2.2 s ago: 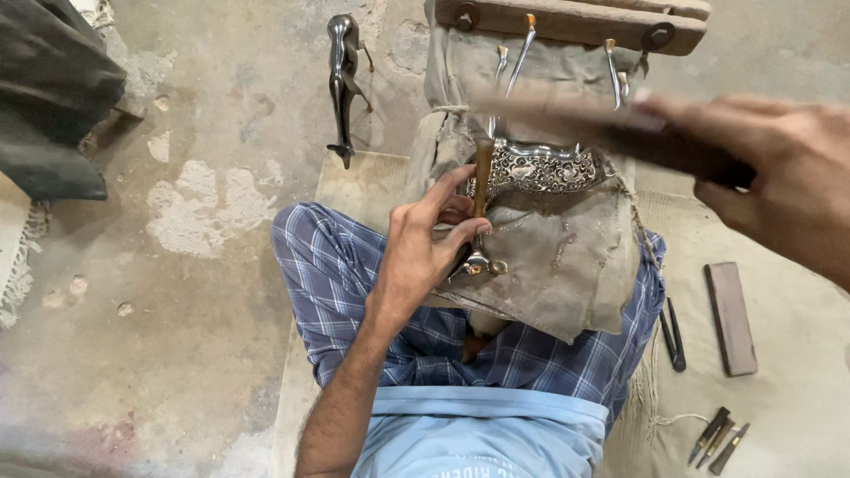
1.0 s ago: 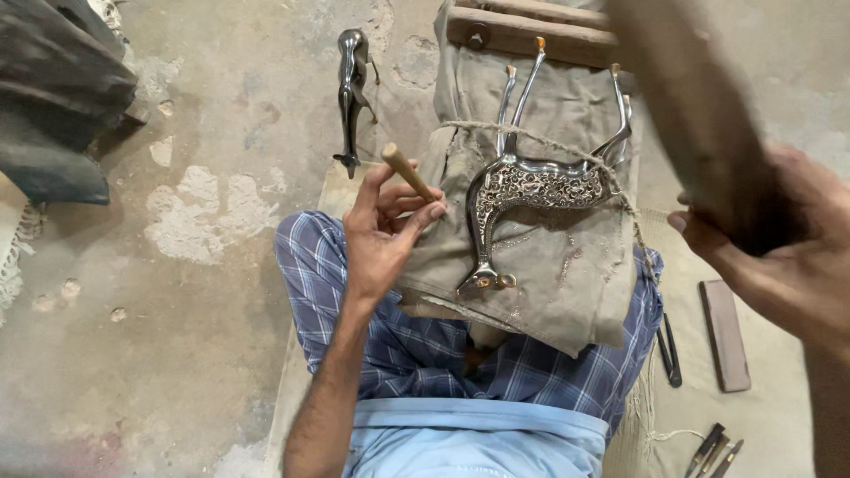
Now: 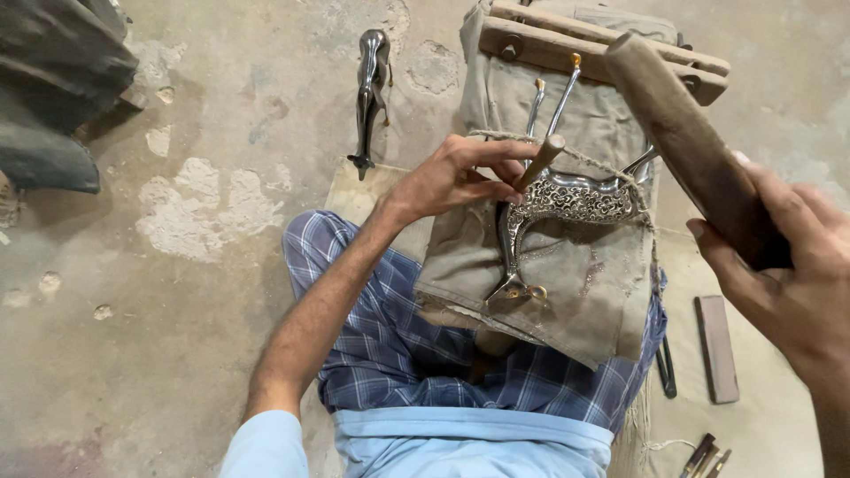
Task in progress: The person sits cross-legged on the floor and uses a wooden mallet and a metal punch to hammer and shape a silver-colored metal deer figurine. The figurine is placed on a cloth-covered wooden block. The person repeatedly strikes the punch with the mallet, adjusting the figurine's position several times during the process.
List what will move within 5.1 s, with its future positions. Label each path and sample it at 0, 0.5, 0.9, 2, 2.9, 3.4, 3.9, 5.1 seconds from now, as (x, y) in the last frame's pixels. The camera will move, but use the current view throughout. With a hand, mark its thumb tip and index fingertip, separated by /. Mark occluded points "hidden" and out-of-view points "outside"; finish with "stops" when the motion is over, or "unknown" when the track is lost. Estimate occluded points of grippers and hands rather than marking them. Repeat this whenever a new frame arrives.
flat wooden mallet: (697, 153) (648, 158) (649, 163) (679, 123) (683, 96) (653, 122) (646, 129) (657, 121)
left hand: (512, 196)/(540, 147) (514, 198)/(542, 150) (512, 197)/(539, 149) (516, 195)/(536, 144) (515, 200)/(530, 145) (517, 194)/(530, 136) stops
right hand: (699, 227)/(743, 157) (737, 213)/(715, 139) (734, 228)/(726, 136) (767, 194)/(753, 99) (765, 169)/(737, 80) (769, 172)/(712, 91) (760, 183)/(697, 100) (773, 168)/(710, 86)

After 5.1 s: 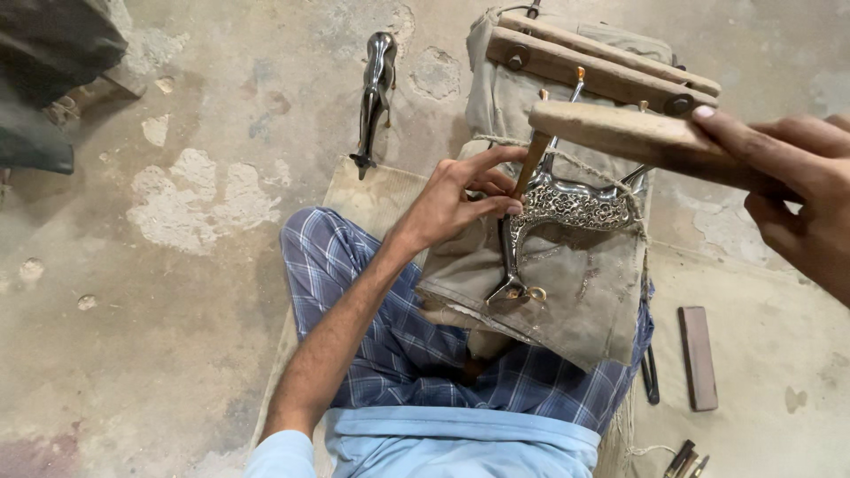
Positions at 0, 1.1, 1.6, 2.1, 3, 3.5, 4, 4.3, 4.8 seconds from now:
flat wooden mallet: (653, 143) (653, 140) (675, 111) (687, 105) (645, 157) (662, 121) (675, 112) (671, 128) (651, 145)
brown metal punch: (529, 166) (527, 168) (524, 171) (524, 174) (528, 174) (524, 180) (521, 181) stops
left hand: (515, 205)/(529, 149) (515, 209)/(526, 151) (514, 209)/(526, 155) (514, 210)/(523, 157) (519, 213)/(530, 158) (515, 216)/(526, 162) (510, 213)/(523, 163) (512, 218)/(519, 163) (510, 221)/(518, 166)
right hand: (754, 193)/(704, 114) (751, 187)/(703, 115) (747, 193)/(729, 91) (734, 197)/(741, 87) (724, 206)/(681, 127) (722, 205)/(711, 111) (739, 193)/(739, 87) (735, 199)/(727, 99) (741, 206)/(712, 118)

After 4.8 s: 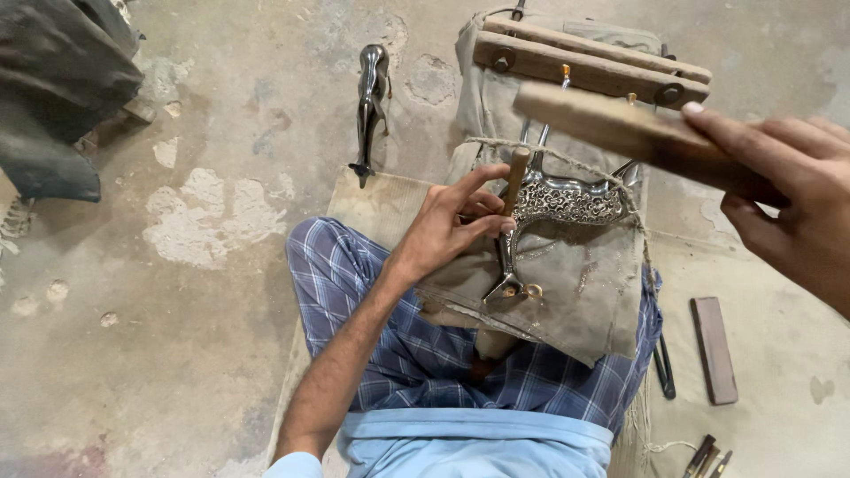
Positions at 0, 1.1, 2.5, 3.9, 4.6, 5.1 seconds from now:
flat wooden mallet: (641, 139) (653, 132) (658, 128) (639, 189) stops
brown metal punch: (513, 186) (514, 193) (515, 199) (514, 210) (519, 213) (521, 213)
left hand: (508, 224)/(511, 170) (510, 230)/(513, 176) (510, 237)/(515, 183) (511, 243)/(513, 190) (512, 248)/(520, 193) (512, 250)/(523, 195)
right hand: (739, 194)/(699, 107) (736, 199)/(704, 103) (727, 201)/(709, 105) (712, 226)/(673, 167) (705, 239)/(682, 170) (702, 241)/(681, 173)

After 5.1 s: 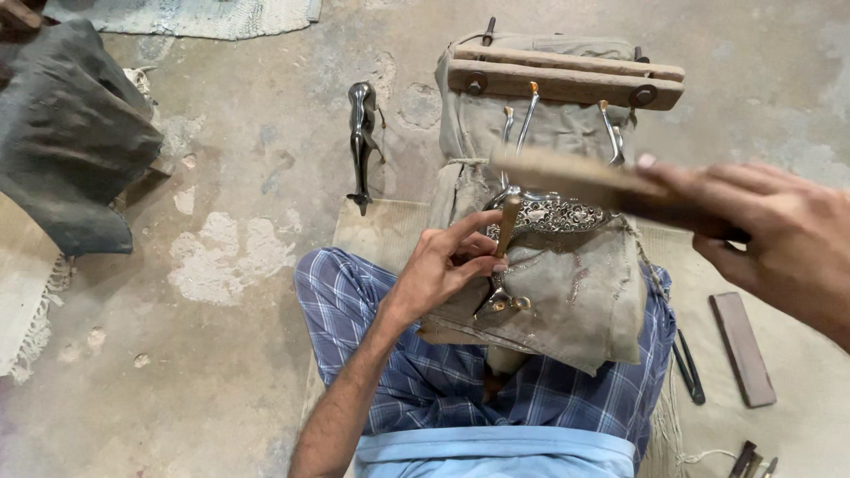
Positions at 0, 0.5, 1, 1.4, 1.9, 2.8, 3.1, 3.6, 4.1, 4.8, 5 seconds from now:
flat wooden mallet: (615, 190) (616, 207) (638, 180) (625, 207) (686, 174) (616, 195) (621, 182) (627, 160) (615, 168) (606, 190) (623, 162)
brown metal punch: (505, 230) (505, 234) (505, 235) (505, 233) (501, 229) (500, 225) (498, 223) (497, 219) stops
right hand: (689, 238)/(654, 175) (693, 246)/(649, 190) (706, 244)/(681, 173) (705, 251)/(653, 177) (605, 286)/(602, 250) (702, 236)/(649, 170) (710, 230)/(665, 151) (703, 227)/(673, 145) (702, 223)/(661, 147) (698, 232)/(637, 161) (699, 227)/(658, 136)

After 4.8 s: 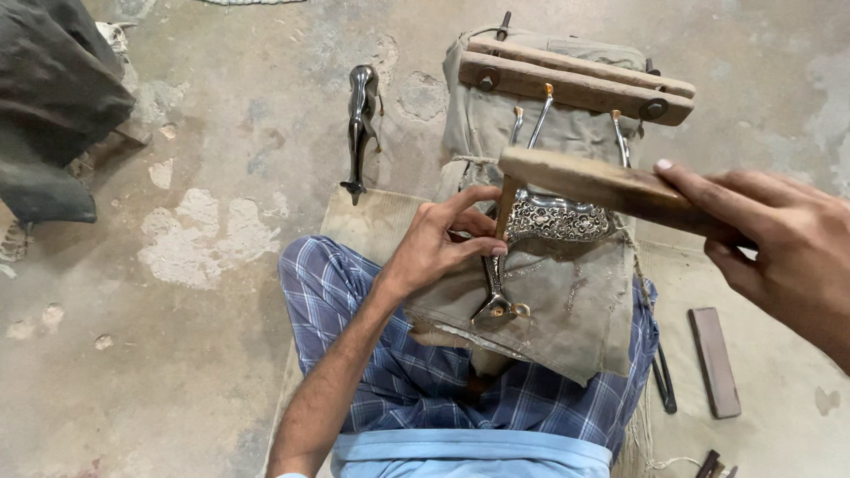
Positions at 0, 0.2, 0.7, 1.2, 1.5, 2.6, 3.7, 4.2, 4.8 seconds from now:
flat wooden mallet: (622, 191) (642, 164) (623, 186) (627, 183) (643, 165) (634, 171) (632, 182) (628, 175) (623, 176)
right hand: (709, 242)/(659, 165) (711, 237)/(683, 141) (715, 236)/(663, 158) (721, 231)/(670, 152) (714, 230)/(688, 137) (724, 224)/(684, 140) (725, 224)/(679, 155) (718, 225)/(681, 145) (719, 229)/(672, 147)

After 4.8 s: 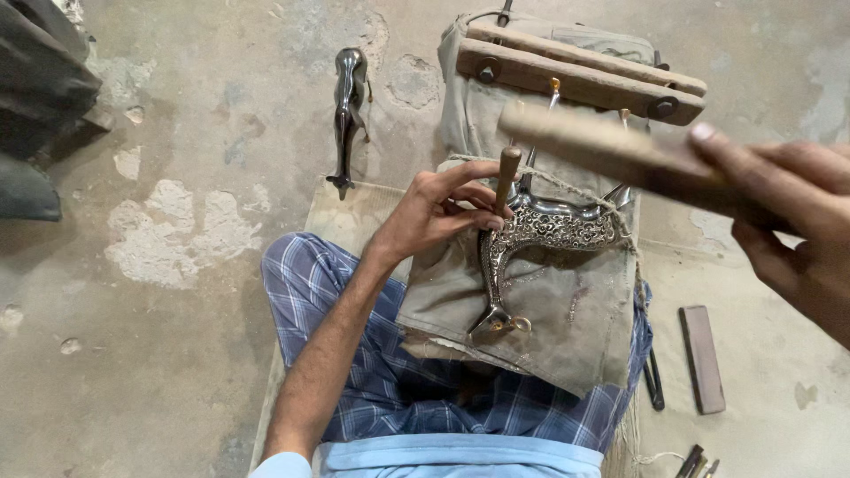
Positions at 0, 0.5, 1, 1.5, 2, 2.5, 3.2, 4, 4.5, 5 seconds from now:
flat wooden mallet: (637, 161) (632, 165) (678, 112) (635, 175) (636, 167) (647, 158) (657, 163) (671, 157) (726, 121) (710, 121)
brown metal punch: (503, 185) (503, 188) (499, 188) (500, 191) (499, 183) (502, 176) (515, 165) (530, 153) (540, 147) (540, 143)
left hand: (497, 220)/(510, 166) (495, 214)/(509, 164) (492, 214)/(507, 167) (491, 218)/(507, 168) (491, 213)/(506, 166) (492, 209)/(508, 158) (501, 206)/(516, 146) (515, 195)/(533, 136) (522, 191)/(539, 133) (526, 188)/(539, 132)
right hand: (735, 220)/(695, 131) (746, 208)/(702, 123) (742, 202)/(741, 109) (760, 207)/(716, 138) (752, 216)/(721, 141) (745, 219)/(726, 135) (754, 226)/(728, 145) (744, 223)/(732, 137) (756, 207)/(786, 115) (742, 214)/(757, 116)

